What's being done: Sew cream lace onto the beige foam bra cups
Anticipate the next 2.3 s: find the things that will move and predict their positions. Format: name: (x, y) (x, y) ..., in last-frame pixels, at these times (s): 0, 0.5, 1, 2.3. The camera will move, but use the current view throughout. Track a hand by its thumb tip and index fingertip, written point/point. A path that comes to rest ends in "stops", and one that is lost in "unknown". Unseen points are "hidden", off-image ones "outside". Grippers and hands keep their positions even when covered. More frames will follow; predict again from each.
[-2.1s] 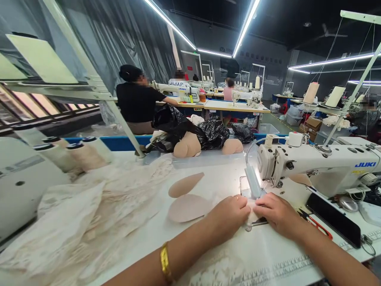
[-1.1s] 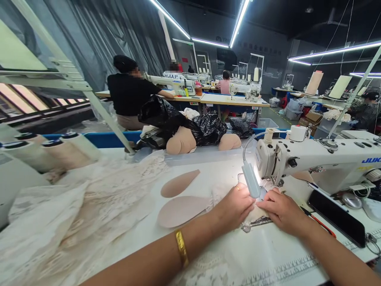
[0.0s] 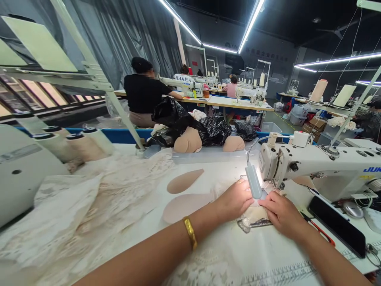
beige foam bra cup with cream lace: (238, 191) (235, 208) (252, 231) (259, 240)
left hand: (255, 198)/(255, 203) (259, 253)/(261, 243) (242, 207)/(244, 210) (246, 263)/(248, 264)
right hand: (270, 208)/(258, 207) (254, 207)/(257, 198) (262, 224)/(266, 207) (262, 218)/(260, 221)

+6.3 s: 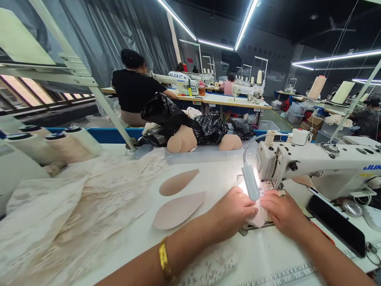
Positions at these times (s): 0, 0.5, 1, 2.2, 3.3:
beige foam bra cup with cream lace: (256, 210) (256, 205) (254, 200) (250, 193) (243, 177)
cream lace piece: (208, 266) (208, 266) (208, 266) (208, 266) (222, 254)
left hand: (247, 214)/(244, 222) (245, 205)/(245, 213) (247, 205)/(246, 212) (249, 204)/(245, 212) (209, 234)/(215, 244)
right hand: (272, 206)/(260, 207) (275, 207)/(259, 198) (277, 197)/(268, 195) (271, 209)/(259, 209) (242, 247)/(236, 238)

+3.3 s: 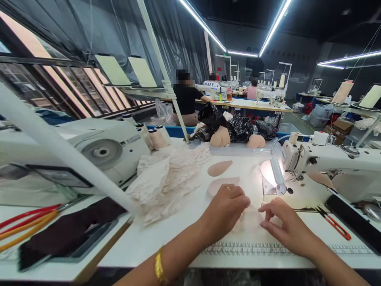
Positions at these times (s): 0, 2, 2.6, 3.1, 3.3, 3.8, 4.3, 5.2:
beige foam bra cup: (221, 186) (249, 184) (268, 197) (271, 198) (272, 198) (273, 198) (269, 188) (264, 178)
cream lace piece: (250, 221) (249, 193) (257, 194) (258, 194) (258, 194) (258, 193) (258, 181) (256, 172)
right hand: (265, 219)/(260, 212) (274, 196)/(265, 196) (281, 202)/(271, 203) (284, 205)/(275, 211) (285, 206)/(277, 212) (284, 203)/(276, 203) (284, 198)/(276, 196) (283, 195)/(277, 195)

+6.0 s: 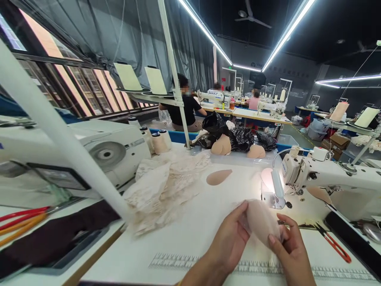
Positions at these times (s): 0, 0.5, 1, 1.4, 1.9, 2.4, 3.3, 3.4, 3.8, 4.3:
beige foam bra cup: (263, 222) (266, 221) (268, 219) (269, 219) (276, 220) (278, 217) (275, 211) (276, 211) (277, 209) (276, 205)
cream lace piece: (253, 220) (251, 212) (253, 211) (266, 213) (276, 236) (281, 236) (276, 223) (276, 223) (276, 219) (276, 214)
left hand: (247, 202)/(251, 205) (258, 203)/(263, 209) (264, 202)/(270, 205) (279, 243)/(284, 230) (256, 224)/(264, 235) (262, 230)/(267, 234) (260, 212)/(263, 218) (257, 212)/(261, 218) (261, 212)/(271, 215) (264, 209)/(268, 214)
right hand: (272, 234)/(277, 216) (273, 229)/(280, 214) (275, 225)/(283, 207) (281, 227)/(277, 216) (286, 215)/(278, 221) (288, 212)/(279, 215) (288, 214)/(279, 217) (288, 215)/(280, 219) (293, 211)/(282, 207) (294, 204)/(286, 202)

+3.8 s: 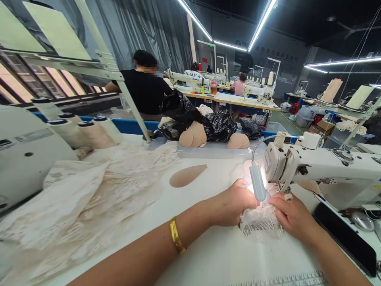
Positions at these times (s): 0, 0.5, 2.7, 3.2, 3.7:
beige foam bra cup: (261, 208) (260, 204) (258, 200) stops
cream lace piece: (261, 220) (260, 215) (258, 204) stops
right hand: (279, 207)/(267, 205) (281, 201)/(272, 200) (276, 199)/(272, 200) stops

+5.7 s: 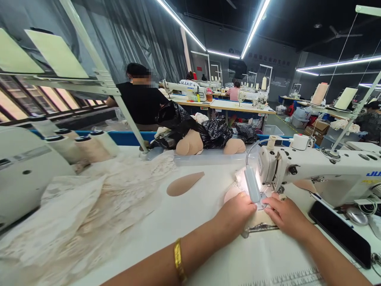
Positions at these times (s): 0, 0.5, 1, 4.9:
beige foam bra cup: (256, 196) (251, 192) (248, 195) hidden
cream lace piece: (250, 188) (243, 188) (244, 199) hidden
right hand: (268, 208)/(262, 207) (269, 207)/(263, 206) (260, 211)/(248, 201) (308, 225)/(305, 221)

